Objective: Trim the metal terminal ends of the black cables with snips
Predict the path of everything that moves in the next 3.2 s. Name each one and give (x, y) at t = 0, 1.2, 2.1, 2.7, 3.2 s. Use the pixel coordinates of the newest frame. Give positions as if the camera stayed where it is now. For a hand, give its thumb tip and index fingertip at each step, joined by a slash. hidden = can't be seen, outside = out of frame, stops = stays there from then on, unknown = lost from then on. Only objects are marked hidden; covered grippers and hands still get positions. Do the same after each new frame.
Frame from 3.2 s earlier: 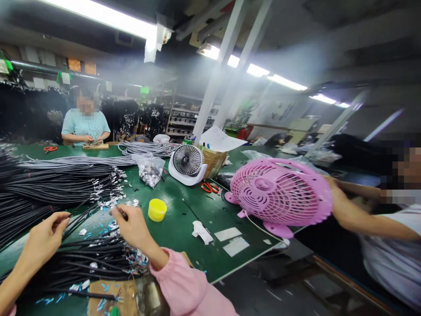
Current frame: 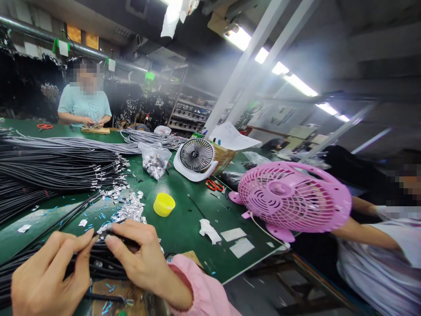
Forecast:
black cable with foil end: (89, 245) (93, 245) (78, 235) (87, 239) (86, 240)
left hand: (85, 238)/(95, 238) (109, 234)/(104, 257) (92, 224)/(89, 247) (97, 236)/(95, 237) (98, 243)/(92, 244)
right hand: (105, 239)/(102, 241) (109, 244)/(110, 250) unknown

